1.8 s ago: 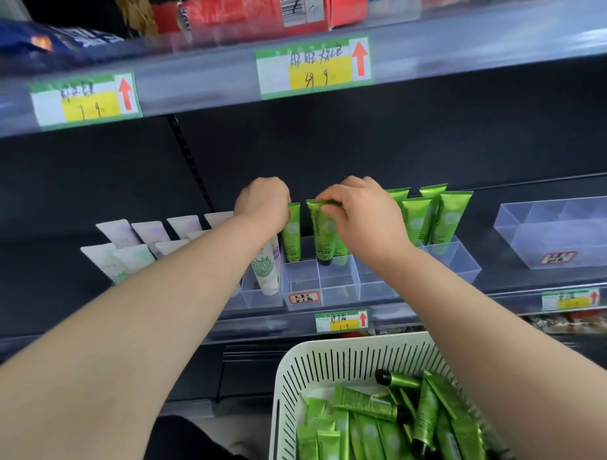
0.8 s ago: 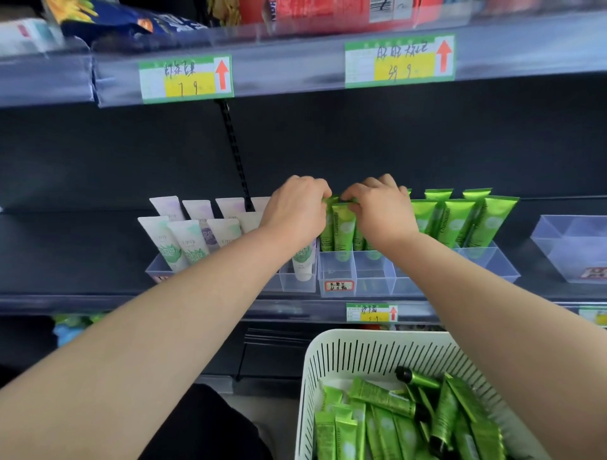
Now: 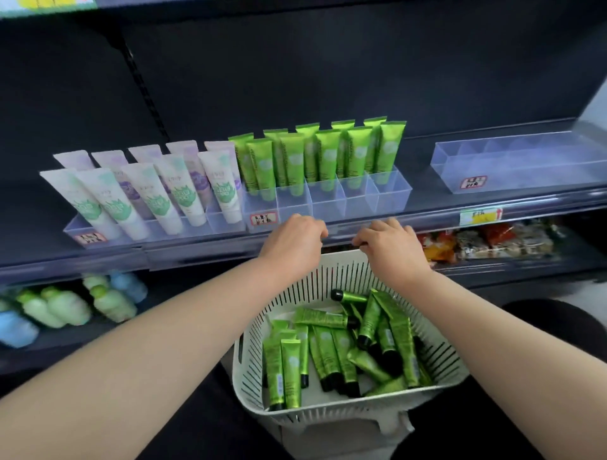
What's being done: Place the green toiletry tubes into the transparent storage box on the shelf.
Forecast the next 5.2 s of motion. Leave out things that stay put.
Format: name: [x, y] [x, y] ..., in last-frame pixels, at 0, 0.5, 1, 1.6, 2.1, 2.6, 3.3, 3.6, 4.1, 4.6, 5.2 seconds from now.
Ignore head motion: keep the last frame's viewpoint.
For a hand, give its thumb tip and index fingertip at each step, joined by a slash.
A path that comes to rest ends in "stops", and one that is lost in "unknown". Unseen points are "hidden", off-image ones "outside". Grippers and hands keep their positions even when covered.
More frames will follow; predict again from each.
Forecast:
green tube with black cap: [292, 372] [292, 372] [292, 372] [292, 372] [294, 379] [308, 360] [365, 174] [394, 144] [394, 159] [388, 160] [386, 161]
green tube with black cap: [370, 321] [370, 321] [365, 333] [364, 355] [349, 332] [349, 309] [414, 197] [426, 167] [419, 148] [406, 158] [404, 162]
left hand: [313, 236]/[324, 230] [305, 298]/[317, 293] [291, 310]/[301, 306] [287, 316]/[294, 313] [285, 340]/[289, 343] [310, 334]/[313, 326] [349, 135]/[356, 129] [384, 106]/[393, 102] [387, 126]/[401, 131] [384, 122]/[392, 112] [365, 149]/[378, 141]
right hand: [364, 243]/[353, 238] [379, 317]/[361, 306] [370, 346]/[354, 345] [355, 338]/[358, 310] [338, 309]/[333, 298] [343, 289]/[337, 281] [420, 167]/[409, 157] [437, 133]/[424, 124] [434, 112]/[422, 105] [414, 125]/[406, 118] [410, 162]/[401, 142]

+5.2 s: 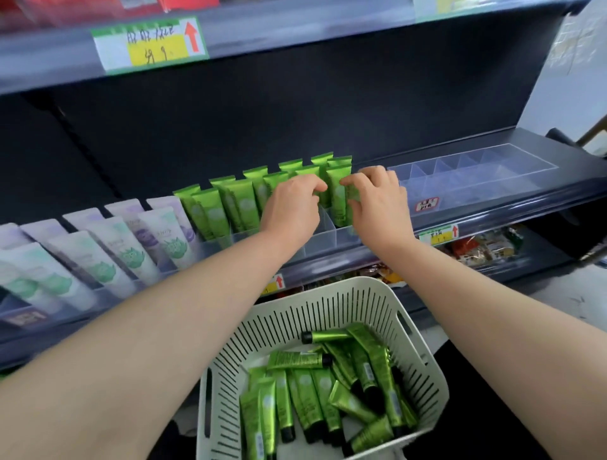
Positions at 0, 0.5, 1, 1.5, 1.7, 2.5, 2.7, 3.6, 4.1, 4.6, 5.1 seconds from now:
green tube with black cap: [299, 360] [299, 360] [299, 360] [299, 360] [299, 360] [302, 360] [299, 358] [295, 284] [310, 195] [312, 203] [305, 206]
green tube with black cap: hidden hidden hidden [377, 385] [365, 367] [332, 356] [332, 353] [343, 279] [358, 239] [344, 215] [323, 202]
left hand: [311, 192]/[324, 182] [295, 310]/[312, 306] [289, 349]/[304, 345] [281, 357]/[296, 350] [272, 365]/[285, 359] [269, 369]/[280, 360] [273, 371]/[282, 360] [293, 253]/[295, 244] [302, 162]/[308, 154] [295, 172]/[306, 156] [271, 179]/[291, 164]
right hand: [358, 199]/[347, 180] [368, 327]/[353, 310] [364, 354]/[352, 342] [357, 374]/[351, 356] [336, 346]/[332, 333] [325, 335]/[318, 323] [325, 333]/[317, 324] [338, 258]/[327, 249] [358, 207]/[347, 201] [346, 181]/[337, 174] [319, 169]/[310, 164]

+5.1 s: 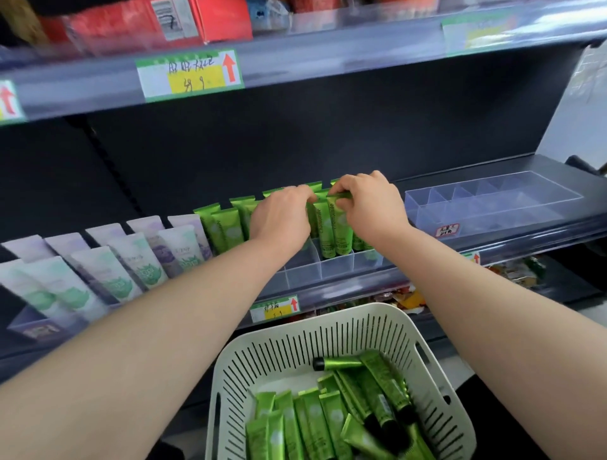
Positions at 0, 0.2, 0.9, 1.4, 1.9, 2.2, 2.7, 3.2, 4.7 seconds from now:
green tube with black cap: hidden hidden [337, 435] [337, 435] [337, 435] [337, 435] [337, 459] [327, 398] [291, 236]
green tube with black cap: hidden hidden hidden hidden [373, 398] [373, 393] [373, 390] [357, 362] [337, 249]
left hand: [292, 202]/[312, 187] [289, 213]/[312, 204] [305, 284]/[324, 281] [292, 372]/[309, 367] [294, 385]/[310, 378] [301, 395]/[315, 380] [329, 417]/[326, 399] [332, 363]/[332, 355] [275, 198]/[290, 185]
right hand: [340, 193]/[331, 188] [343, 200]/[328, 197] [373, 306]/[356, 301] [379, 384]/[373, 367] [358, 376]/[360, 367] [349, 360]/[354, 360] [359, 354]/[355, 348] [350, 336]/[345, 326] [334, 217]/[326, 211]

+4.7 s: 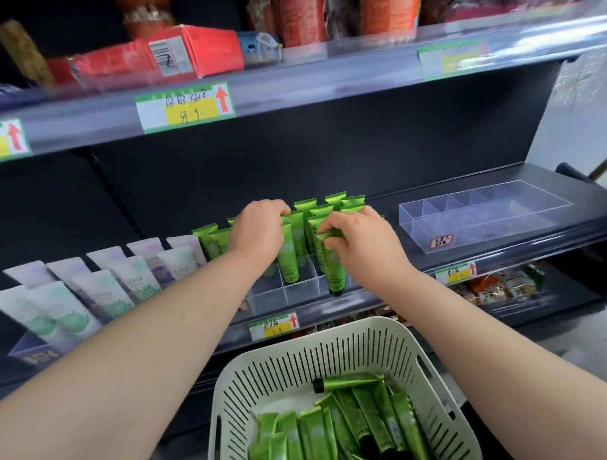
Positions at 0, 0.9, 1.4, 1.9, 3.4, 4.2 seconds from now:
green tube with black cap: [333, 265] [300, 262] [304, 256] stops
green tube with black cap: hidden hidden hidden hidden [383, 434] [364, 415]
left hand: [271, 216]/[285, 204] [241, 243]/[264, 230] [274, 291]/[295, 283] [273, 246]/[280, 227] [299, 407]/[311, 401] [309, 433]/[310, 409]
right hand: [328, 233]/[320, 228] [302, 231]/[287, 220] [336, 285]/[317, 264] [325, 261]/[314, 235] [364, 408]/[363, 387] [354, 385]/[337, 363]

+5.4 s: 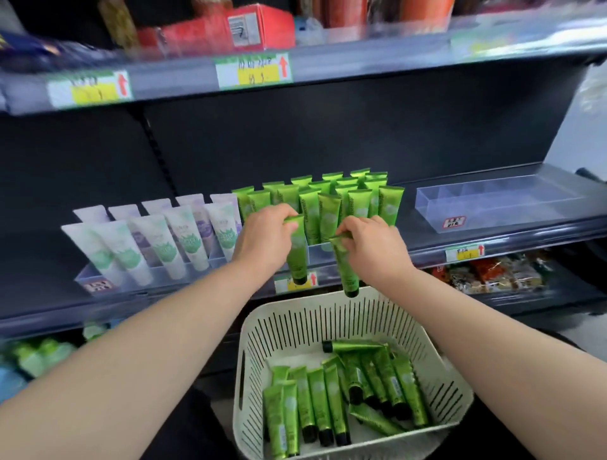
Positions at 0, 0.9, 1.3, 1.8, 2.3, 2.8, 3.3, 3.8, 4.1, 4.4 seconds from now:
green tube with black cap: [297, 250] [288, 223] [281, 223] stops
green tube with black cap: [345, 267] [315, 224] [294, 216] [294, 229] stops
green tube with black cap: hidden hidden hidden hidden hidden hidden hidden [374, 379] [363, 356] [365, 359]
left hand: [294, 218]/[296, 211] [275, 195]/[291, 191] [266, 190]/[275, 181] [253, 204]/[263, 195] [292, 260]/[305, 256] [303, 339]/[316, 337] [302, 359]/[316, 353] [300, 358]/[315, 352] [315, 368]/[333, 358] [319, 374]/[330, 374]
right hand: [347, 237]/[338, 228] [319, 192]/[312, 188] [299, 186]/[291, 179] [298, 202]/[289, 191] [345, 269]/[336, 257] [371, 350]/[357, 343] [358, 378]/[356, 354] [363, 374]/[366, 362] [353, 342]/[361, 340] [356, 340]/[357, 328]

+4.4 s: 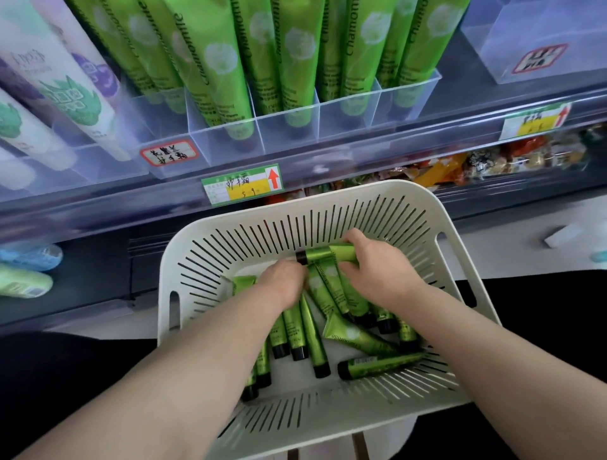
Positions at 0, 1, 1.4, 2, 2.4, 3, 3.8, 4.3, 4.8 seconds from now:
green tube with black cap: [295, 322] [264, 278] [112, 141] [85, 50] [117, 71] [68, 66] [152, 79] [107, 56] [107, 56]
green tube with black cap: [351, 283] [338, 242] [269, 170] [198, 87] [167, 73] [150, 75] [150, 67] stops
left hand: [290, 287]/[304, 283] [256, 217]/[263, 215] [5, 35]/outside outside outside outside [49, 32]/outside [161, 165]/[181, 119] [211, 196]/[201, 117]
right hand: [339, 259]/[342, 241] [331, 219]/[327, 204] [249, 99]/[235, 71] outside outside outside [302, 104]/[263, 59] [331, 144]/[318, 81] [328, 145]/[346, 79]

